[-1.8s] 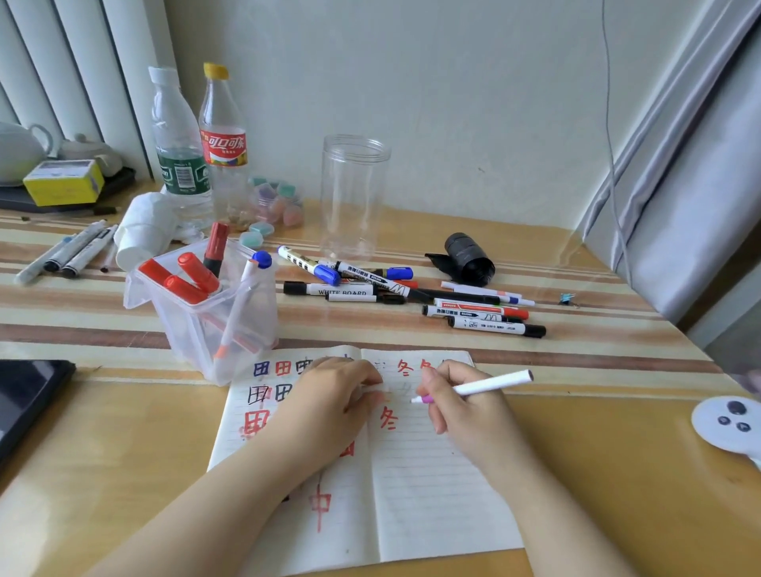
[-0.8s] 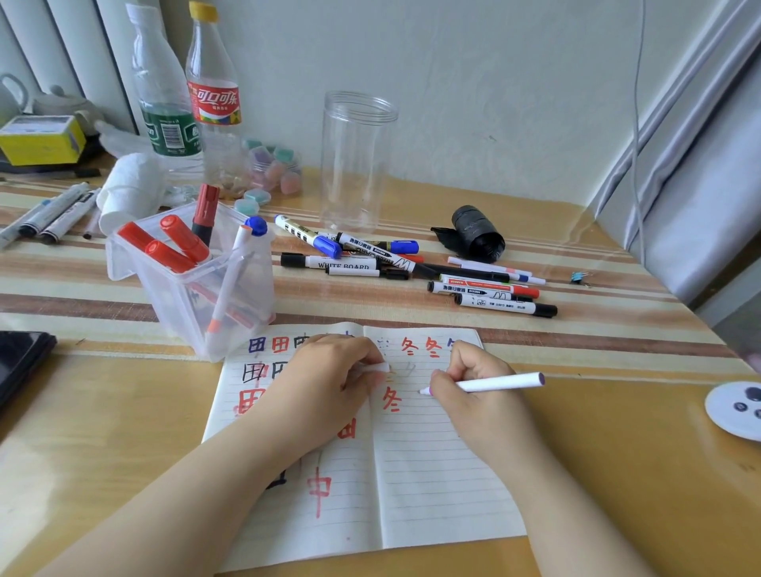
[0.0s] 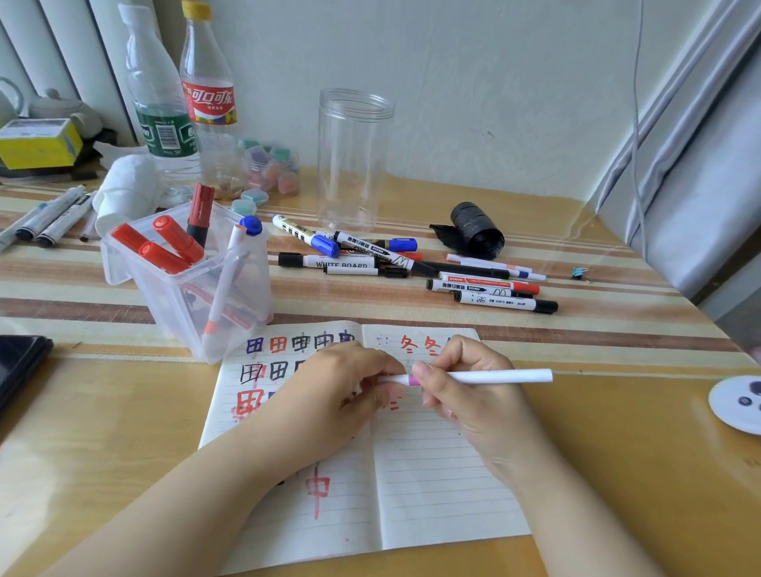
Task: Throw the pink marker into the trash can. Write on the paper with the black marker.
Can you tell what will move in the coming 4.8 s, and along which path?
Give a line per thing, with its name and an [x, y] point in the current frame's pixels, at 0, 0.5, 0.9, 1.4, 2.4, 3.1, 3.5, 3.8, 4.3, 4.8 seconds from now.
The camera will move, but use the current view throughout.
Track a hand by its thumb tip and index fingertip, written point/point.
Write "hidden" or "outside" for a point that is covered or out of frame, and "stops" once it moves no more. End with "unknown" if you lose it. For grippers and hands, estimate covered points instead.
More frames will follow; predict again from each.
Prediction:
slim white marker with pink band: [468, 377] [464, 373] [199, 357] hidden hidden hidden hidden hidden hidden hidden
black whiteboard marker: [505, 301] [505, 301] [505, 301] [505, 301] [505, 301] [504, 298] [492, 275] [438, 293] [450, 367] [485, 378]
left hand: [408, 389]/[410, 383] [409, 378]/[409, 380] [113, 388]/[104, 363] unknown
right hand: [413, 372]/[433, 387] [421, 378]/[429, 383] [212, 378]/[196, 375] unknown

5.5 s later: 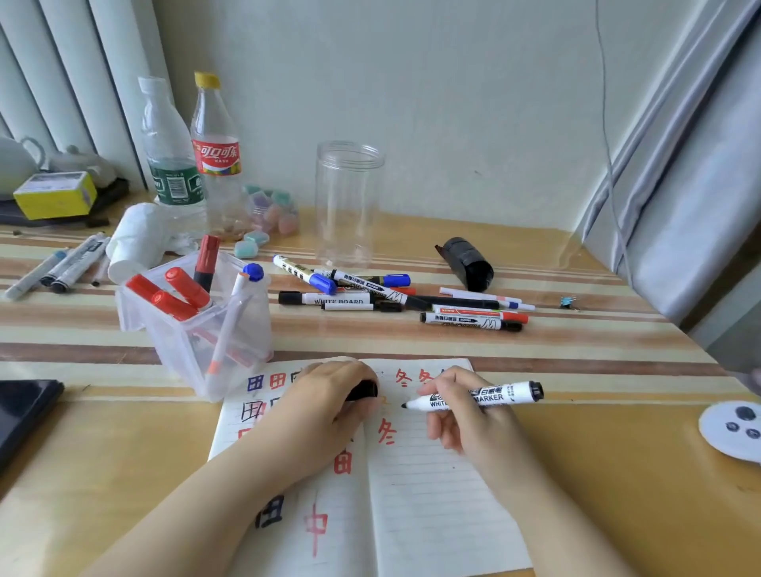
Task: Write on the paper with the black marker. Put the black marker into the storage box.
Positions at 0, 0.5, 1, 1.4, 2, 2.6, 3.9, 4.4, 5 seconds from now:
black whiteboard marker: [473, 397] [470, 408] [477, 407] [479, 409] [481, 414] [464, 409] [108, 197] [155, 254] [186, 293]
left hand: [371, 399]/[376, 395] [369, 403]/[376, 397] [368, 405]/[376, 393] [370, 404]/[375, 394] [369, 407]/[377, 393] [413, 426]/[415, 409] [105, 187]/[58, 137] [185, 257]/[196, 249] [361, 332]/[370, 313]
right hand: [435, 382]/[424, 403] [420, 397]/[447, 417] [429, 399]/[457, 419] [429, 404]/[459, 421] [428, 414]/[457, 430] [405, 410]/[419, 415] [349, 329]/[329, 348] [342, 325]/[328, 346] [394, 293]/[390, 286]

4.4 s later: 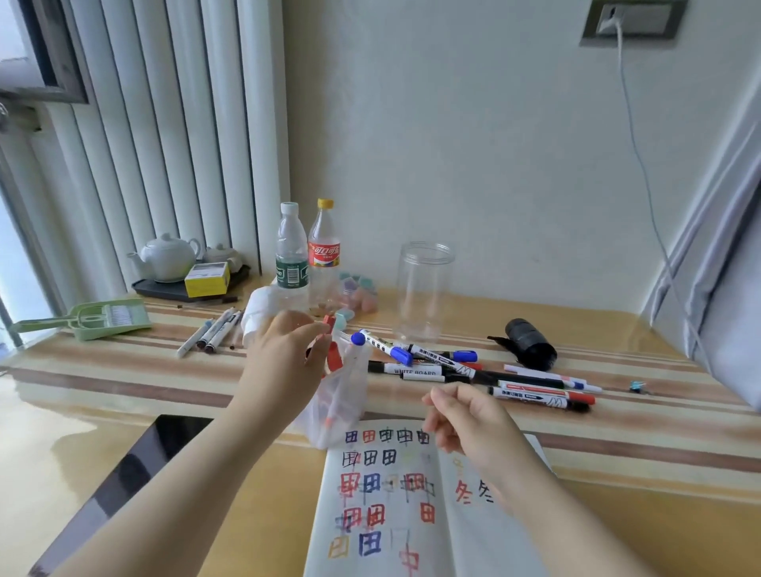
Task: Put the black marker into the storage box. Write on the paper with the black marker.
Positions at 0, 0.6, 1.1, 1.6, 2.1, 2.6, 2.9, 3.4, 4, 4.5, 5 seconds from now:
black whiteboard marker: [313, 332] [317, 359] stops
black whiteboard marker: [452, 365] [447, 363] [453, 385] [475, 458] [430, 465] [447, 477] [557, 488] [584, 487] [582, 490] [579, 491] [588, 491]
left hand: [320, 334]/[324, 328] [439, 400]/[447, 384] [451, 398]/[448, 399] [483, 463]/[469, 446] [434, 462]/[417, 463] [469, 449]/[462, 457] [483, 455]/[484, 439] [469, 473]/[475, 467] [471, 474]/[475, 461] [474, 462]/[475, 450] [477, 458]/[480, 443]
right hand: [430, 391]/[419, 408] [463, 368]/[458, 361] [467, 397]/[464, 393] [495, 468]/[473, 447] [472, 472]/[466, 415] [476, 472]/[450, 440] [508, 465]/[523, 465] [526, 469]/[541, 487] [521, 469]/[545, 491] [519, 472]/[545, 495] [529, 479]/[559, 499]

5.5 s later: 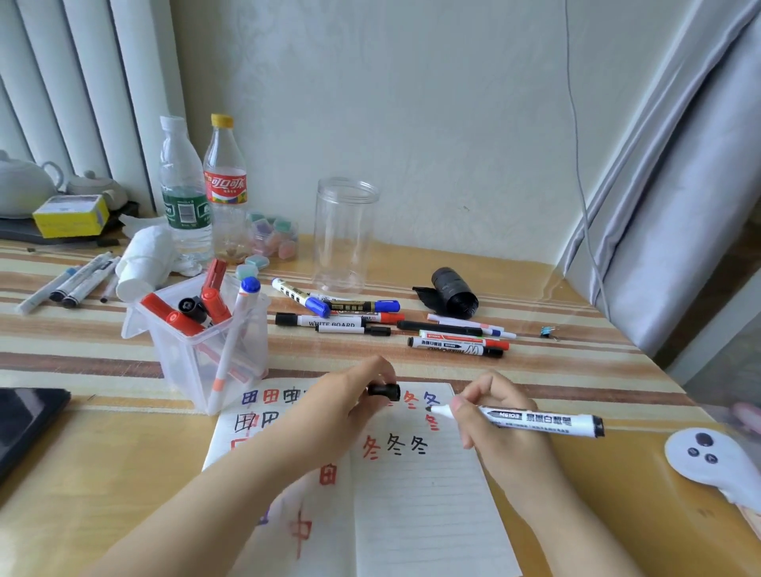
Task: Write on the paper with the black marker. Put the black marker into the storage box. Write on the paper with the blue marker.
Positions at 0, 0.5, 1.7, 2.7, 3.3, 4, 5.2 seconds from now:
black whiteboard marker: [520, 419] [488, 387] [436, 404] [134, 272] [194, 285] stops
blue marker with white and gold barrel: [301, 297] [301, 297] [301, 297] [301, 297] [313, 286] [329, 271] [395, 457]
left hand: [389, 392]/[396, 385] [371, 405]/[382, 404] [349, 427]/[356, 425] [109, 246]/[111, 247] [330, 309]/[342, 283] [329, 313]/[321, 310] [397, 454]/[385, 462]
right hand: [445, 394]/[462, 412] [411, 382]/[435, 403] [368, 407]/[391, 425] [256, 316]/[246, 342] [344, 301]/[337, 307] [341, 302]/[338, 304] [381, 462]/[372, 407]

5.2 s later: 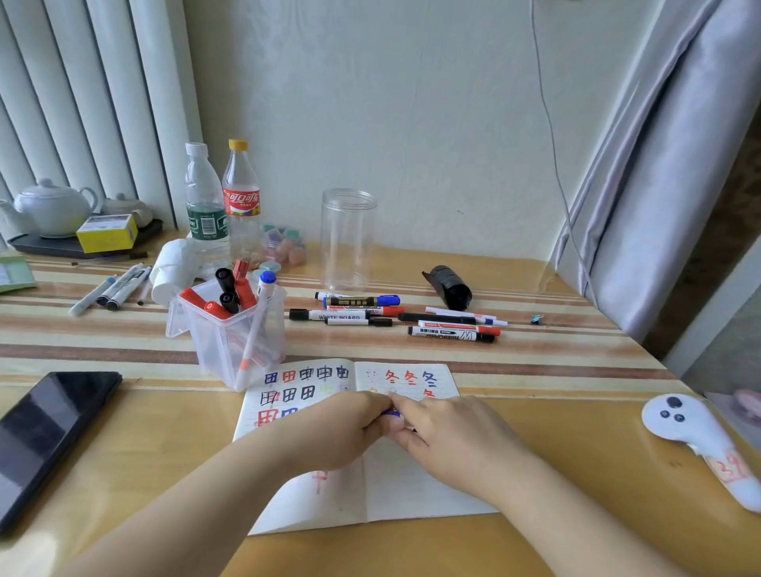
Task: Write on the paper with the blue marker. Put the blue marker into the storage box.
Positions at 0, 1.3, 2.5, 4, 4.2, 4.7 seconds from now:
blue marker with white and gold barrel: [395, 414] [476, 399] [482, 394] [493, 398] [507, 386] [459, 345]
left hand: [397, 414]/[388, 424] [391, 383]/[388, 378] [418, 403]/[411, 398] [416, 405]/[413, 397] [414, 390]/[419, 373] [413, 367]/[425, 350]
right hand: [383, 416]/[375, 377] [461, 378]/[450, 358] [444, 388]/[464, 402] [458, 399]/[476, 408] [457, 375]/[473, 389] [415, 342]/[434, 355]

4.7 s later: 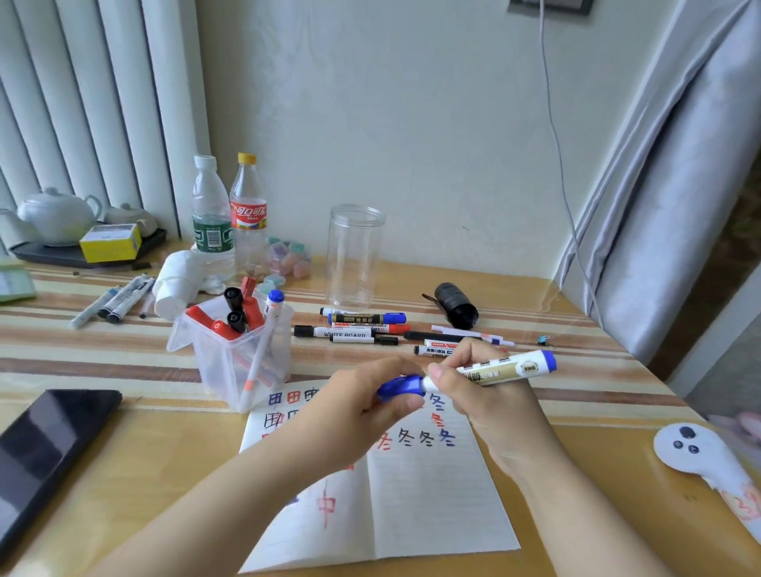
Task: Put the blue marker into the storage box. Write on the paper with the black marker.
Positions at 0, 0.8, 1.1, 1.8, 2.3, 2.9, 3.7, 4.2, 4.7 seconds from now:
blue marker with white and gold barrel: [473, 374] [329, 336] [158, 258] [234, 288] [237, 309] stops
black whiteboard marker: [442, 352] [442, 352] [442, 352] [442, 352] [457, 351] [453, 355] [439, 424] [460, 458] [495, 452]
left hand: [427, 396]/[439, 379] [290, 365]/[286, 365] [144, 248]/[133, 243] [259, 262]/[251, 235] [412, 359]/[417, 339] [404, 363]/[409, 345] [404, 423]/[390, 428] [406, 450]/[383, 462] [385, 412]/[372, 417]
right hand: [429, 371]/[449, 385] [291, 319]/[296, 356] [286, 287]/[266, 320] [383, 321]/[373, 338] [471, 358]/[462, 344] [457, 354]/[457, 348] [400, 449]/[401, 428] [398, 462]/[421, 465] [464, 414]/[460, 391]

